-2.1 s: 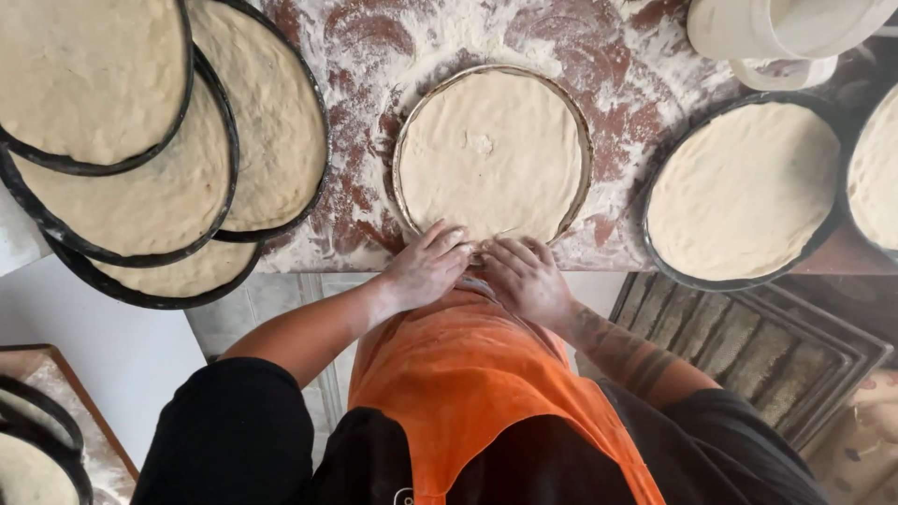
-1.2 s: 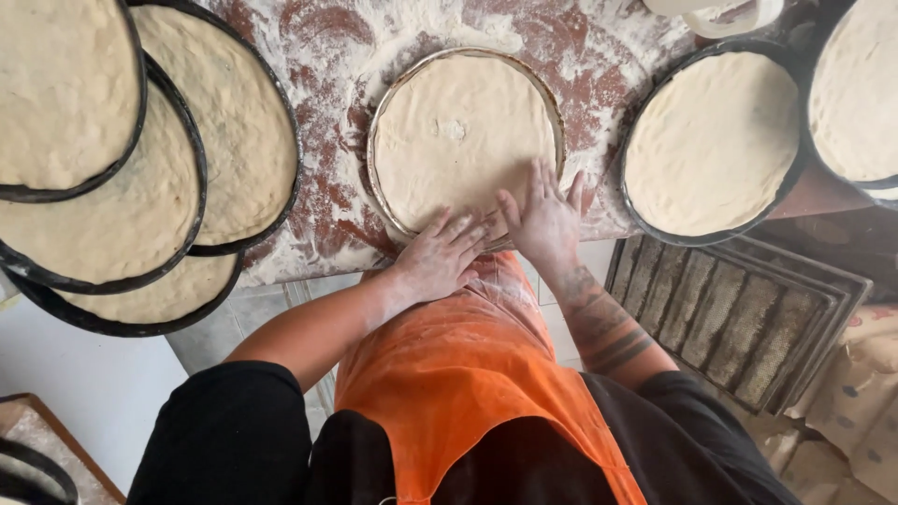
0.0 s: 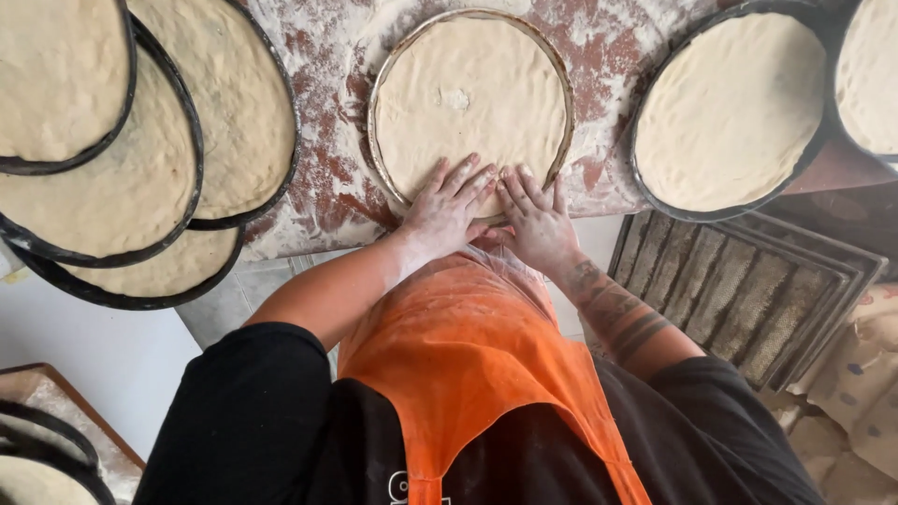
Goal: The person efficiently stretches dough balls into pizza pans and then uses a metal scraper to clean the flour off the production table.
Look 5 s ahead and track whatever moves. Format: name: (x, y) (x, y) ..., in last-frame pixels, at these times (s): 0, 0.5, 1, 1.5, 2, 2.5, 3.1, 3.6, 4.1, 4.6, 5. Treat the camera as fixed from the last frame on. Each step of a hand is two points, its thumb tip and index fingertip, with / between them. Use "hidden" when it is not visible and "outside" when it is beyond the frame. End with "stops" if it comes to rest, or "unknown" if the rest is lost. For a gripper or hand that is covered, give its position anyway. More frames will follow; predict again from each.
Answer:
left hand: (488, 232)/(494, 186) (484, 246)/(492, 203) (473, 218)/(478, 167) (454, 162)/(446, 107) (452, 159)/(450, 104) (450, 155)/(446, 102) (449, 148)/(433, 98) (462, 116)/(450, 62) (457, 130)/(448, 66) (380, 197)/(378, 162) (387, 202)/(385, 173)
right hand: (485, 240)/(497, 189) (488, 242)/(496, 201) (477, 226)/(485, 184) (445, 158)/(466, 103) (439, 158)/(456, 106) (445, 148)/(449, 102) (436, 132)/(440, 92) (452, 100)/(467, 45) (464, 107)/(493, 46) (411, 204)/(410, 155) (403, 206)/(399, 157)

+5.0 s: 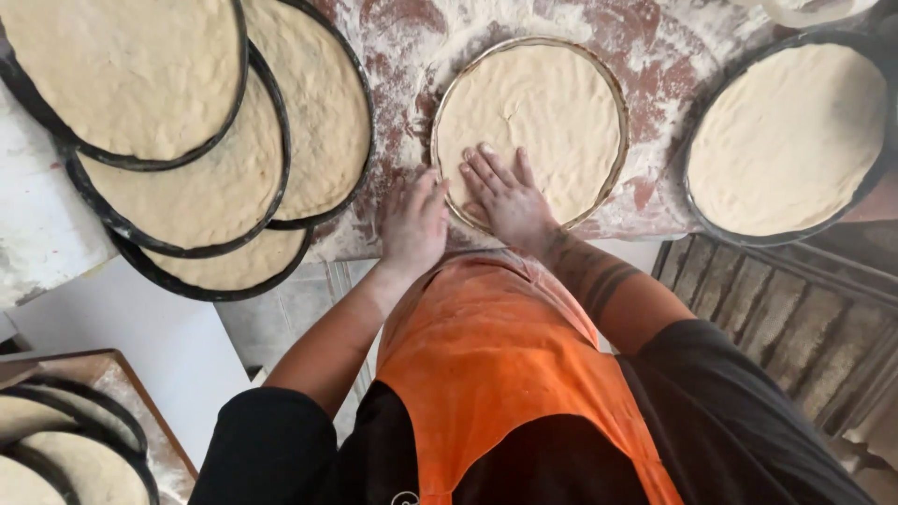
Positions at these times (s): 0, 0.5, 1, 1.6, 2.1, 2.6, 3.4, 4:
left hand: (449, 204)/(450, 176) (479, 207)/(464, 162) (488, 199)/(467, 157) (614, 227)/(616, 172) (586, 128)/(565, 77) (518, 129)/(490, 85) (504, 162)/(505, 114) (489, 160)/(484, 109)
right hand: (461, 210)/(462, 162) (559, 164)/(593, 135) (552, 130)/(576, 93) (728, 171)/(672, 162) (682, 163)/(646, 165) (611, 176)/(621, 133) (497, 172)/(515, 124) (511, 135)/(526, 105)

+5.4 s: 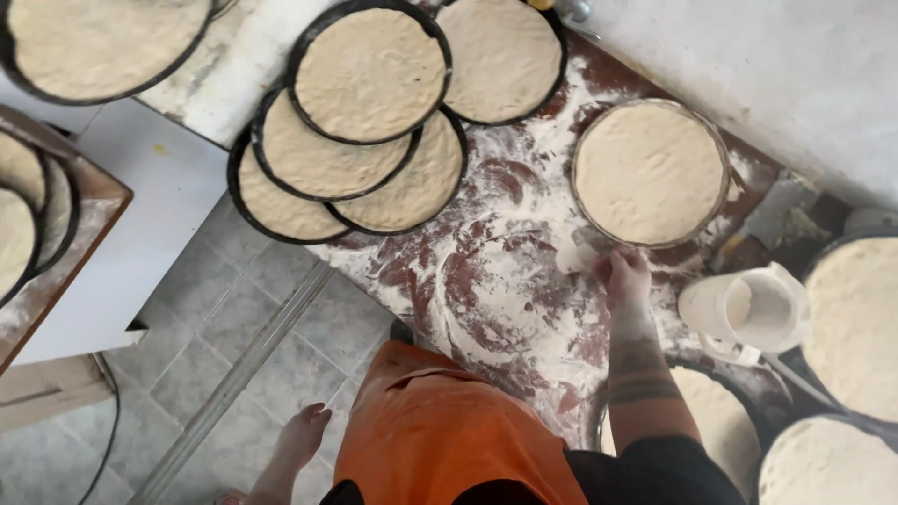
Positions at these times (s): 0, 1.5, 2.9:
left hand: (326, 411)/(323, 407) (289, 346)/(298, 343) (420, 312)/(417, 308)
right hand: (613, 256)/(614, 255) (593, 376)/(659, 329) (711, 329)/(715, 344)

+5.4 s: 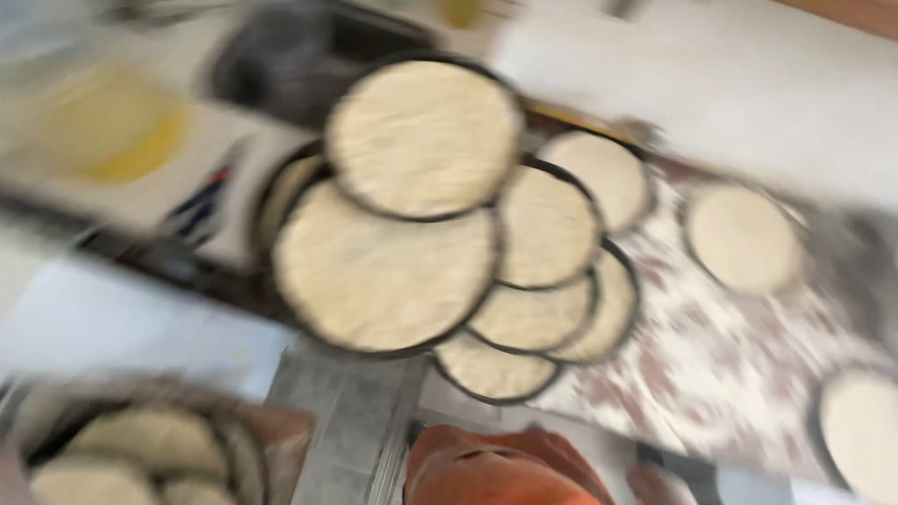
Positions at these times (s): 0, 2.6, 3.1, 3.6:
silver pizza pan with dough: (742, 238) outside outside outside
small metal scraper: (863, 267) (863, 267) (863, 267) (849, 281)
right hand: (624, 466)/(622, 472) outside (815, 327)/(820, 330) (827, 295)/(832, 299)

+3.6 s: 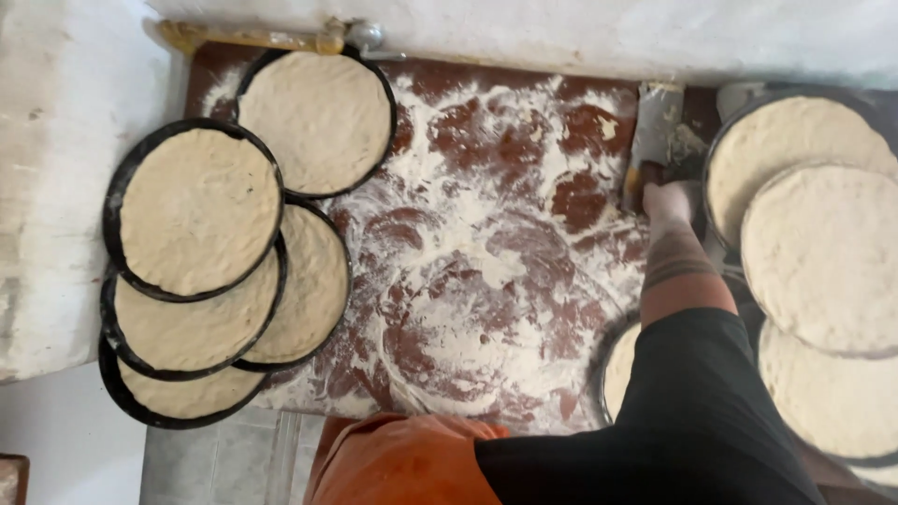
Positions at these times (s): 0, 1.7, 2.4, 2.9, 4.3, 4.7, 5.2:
small metal scraper: (681, 157) (529, 423) (474, 455) (462, 307) (408, 310) (310, 459) (349, 401)
right hand: (650, 183)/(665, 184) (533, 448)/(517, 422) (464, 488)/(474, 461) (457, 346)/(469, 348) (387, 326)/(392, 335) outside/(303, 459) (330, 448)/(342, 407)

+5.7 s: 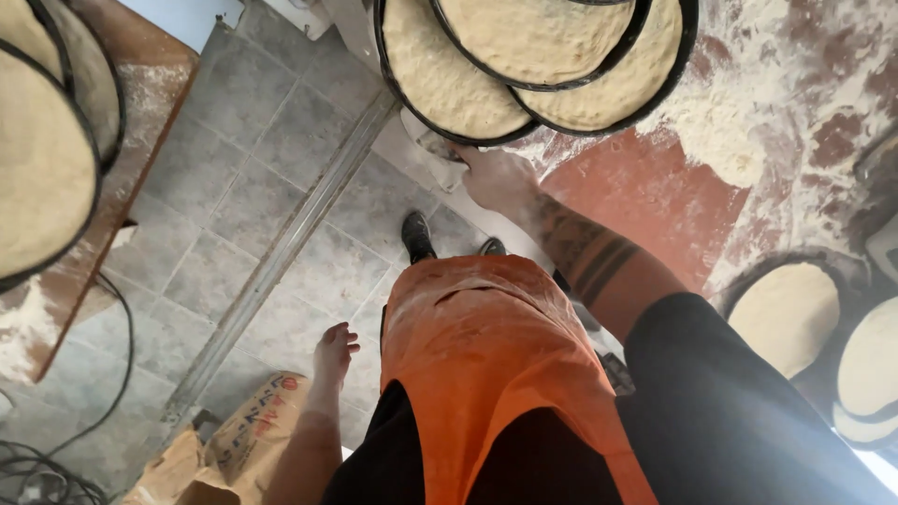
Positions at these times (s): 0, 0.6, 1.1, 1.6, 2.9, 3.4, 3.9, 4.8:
small metal scraper: (441, 146) (618, 173) (551, 181) (522, 147) (720, 324) (764, 201) (786, 200) (756, 437)
left hand: (342, 329)/(345, 324) (427, 345)/(423, 336) (444, 371)/(439, 364) (409, 356)/(407, 350) (444, 303)/(436, 300) (442, 245)/(456, 234) (395, 269)/(388, 274) (746, 290)/(723, 276)
right hand: (470, 173)/(449, 153) (652, 188)/(642, 179) (598, 190)/(592, 196) (571, 178)/(562, 177) (727, 361)/(716, 321) (776, 238)/(749, 233) (786, 217)/(773, 208) (729, 443)/(755, 438)

